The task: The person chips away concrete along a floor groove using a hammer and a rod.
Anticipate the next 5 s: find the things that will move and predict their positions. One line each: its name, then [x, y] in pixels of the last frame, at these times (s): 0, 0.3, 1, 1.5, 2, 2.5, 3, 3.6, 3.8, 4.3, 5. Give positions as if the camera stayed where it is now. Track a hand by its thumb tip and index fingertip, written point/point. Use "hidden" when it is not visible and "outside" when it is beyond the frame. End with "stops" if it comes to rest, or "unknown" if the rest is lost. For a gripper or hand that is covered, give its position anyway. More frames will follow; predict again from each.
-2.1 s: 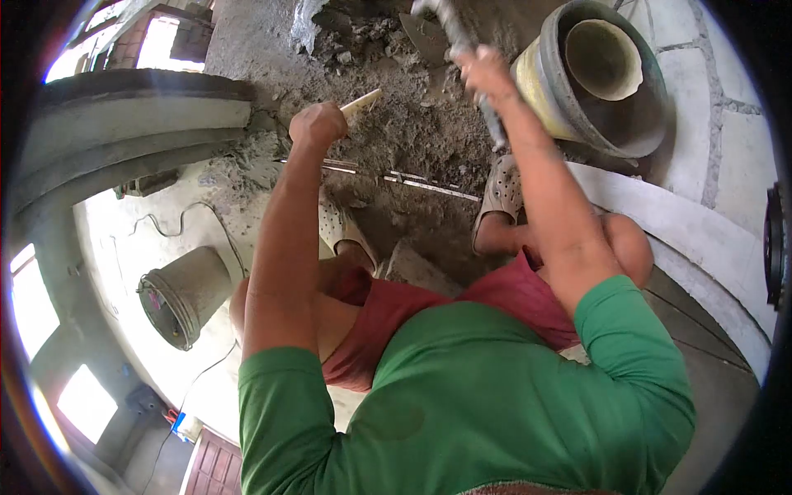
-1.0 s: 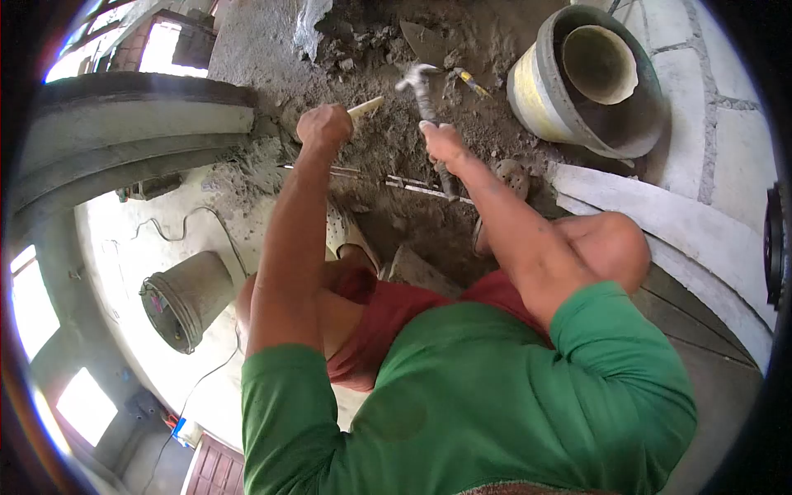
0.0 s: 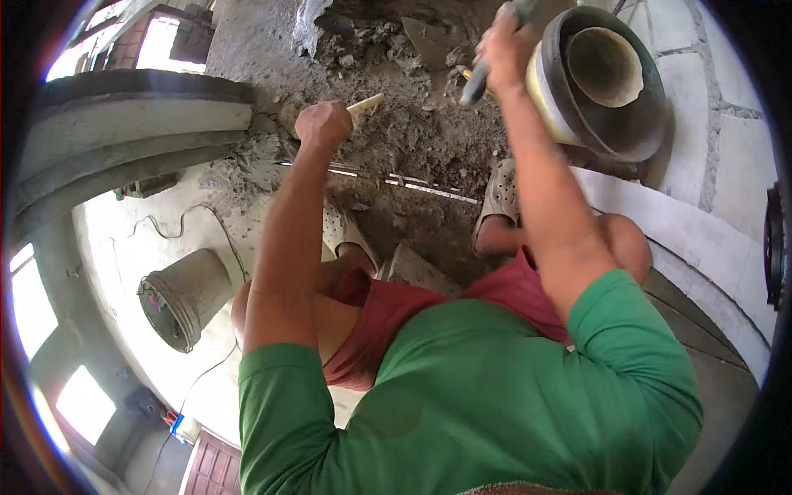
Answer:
claw hammer: [499, 43] [445, 113] [424, 114] [479, 67] [494, 76] [483, 92] [457, 120] [451, 121] [513, 51] [463, 76] [463, 129]
pale yellowish rod: [358, 109] [358, 109] [355, 111] [365, 119] [365, 118] [366, 118] [364, 118] [366, 118] [366, 117] [367, 119] [298, 151]
left hand: [341, 119]/[339, 119] [341, 119]/[339, 119] [340, 123]/[336, 126] [347, 130]/[341, 130] [348, 128]/[342, 131] [348, 128]/[345, 127] [346, 124]/[341, 125] [347, 127]/[343, 130] [348, 125]/[344, 127] [350, 125]/[345, 127] [280, 170]/[279, 168]
right hand: [492, 23]/[483, 38] [436, 113]/[440, 127] [419, 123]/[434, 132] [464, 71]/[466, 85] [483, 75]/[479, 92] [474, 91]/[473, 107] [445, 119]/[451, 135] [437, 127]/[441, 135] [499, 46]/[494, 60] [450, 87]/[454, 101] [451, 145]/[465, 146]

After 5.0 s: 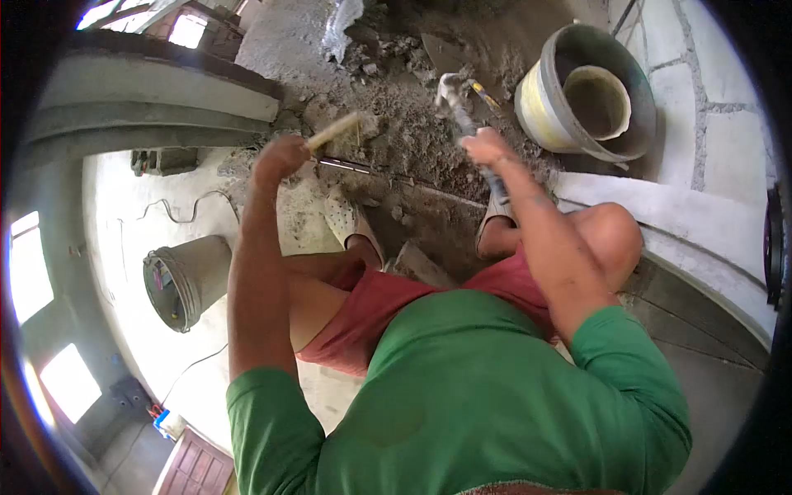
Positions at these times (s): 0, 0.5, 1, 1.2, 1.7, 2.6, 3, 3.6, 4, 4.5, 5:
claw hammer: [470, 129] [458, 164] [406, 139] [416, 125] [448, 149] [414, 186] [446, 177] [427, 148] [390, 113] [390, 113] [443, 148]
pale yellowish rod: [324, 135] [230, 102] [157, 140] [172, 112] [192, 130] [207, 203] [180, 185] [148, 162] [155, 149] [167, 119] [265, 99]
left hand: [306, 149]/[304, 149] [239, 109]/[237, 101] [159, 153]/[177, 130] [174, 123]/[195, 108] [189, 122]/[205, 115] [166, 153]/[193, 161] [124, 174]/[161, 187] [148, 171]/[167, 152] [159, 163]/[172, 154] [172, 159]/[182, 158] [257, 124]/[259, 132]
right hand: [459, 141]/[471, 145] [480, 174]/[494, 176] [446, 146]/[461, 151] [459, 140]/[473, 136] [491, 143]/[497, 139] [464, 181]/[462, 169] [489, 171]/[490, 164] [464, 164]/[468, 159] [376, 164]/[363, 162] [409, 141]/[413, 136] [438, 137]/[454, 133]

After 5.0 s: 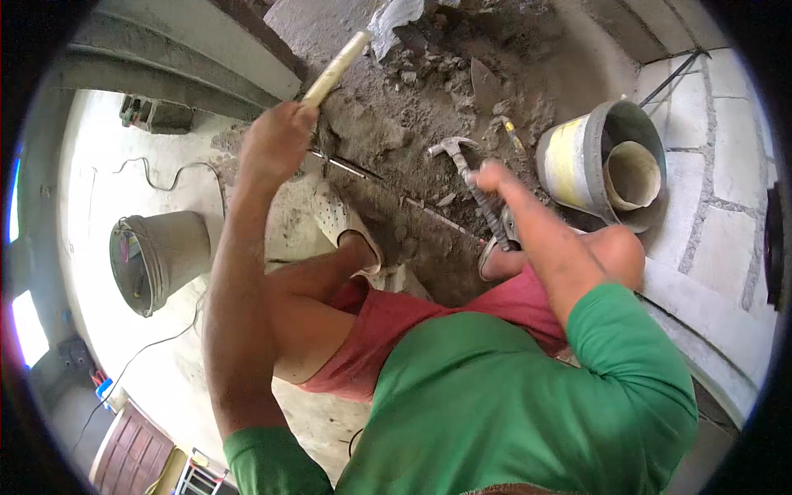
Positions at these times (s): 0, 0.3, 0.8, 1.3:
claw hammer: [473, 183] [469, 179] [487, 113] [467, 117]
pale yellowish rod: [324, 82] [363, 116] [395, 118] [414, 104]
left hand: [309, 109]/[302, 119] [354, 130]/[343, 138] [383, 132]/[377, 134] [397, 108]/[393, 107]
right hand: [467, 169]/[480, 167] [462, 190]/[466, 195] [481, 123]/[488, 118] [466, 117]/[467, 114]

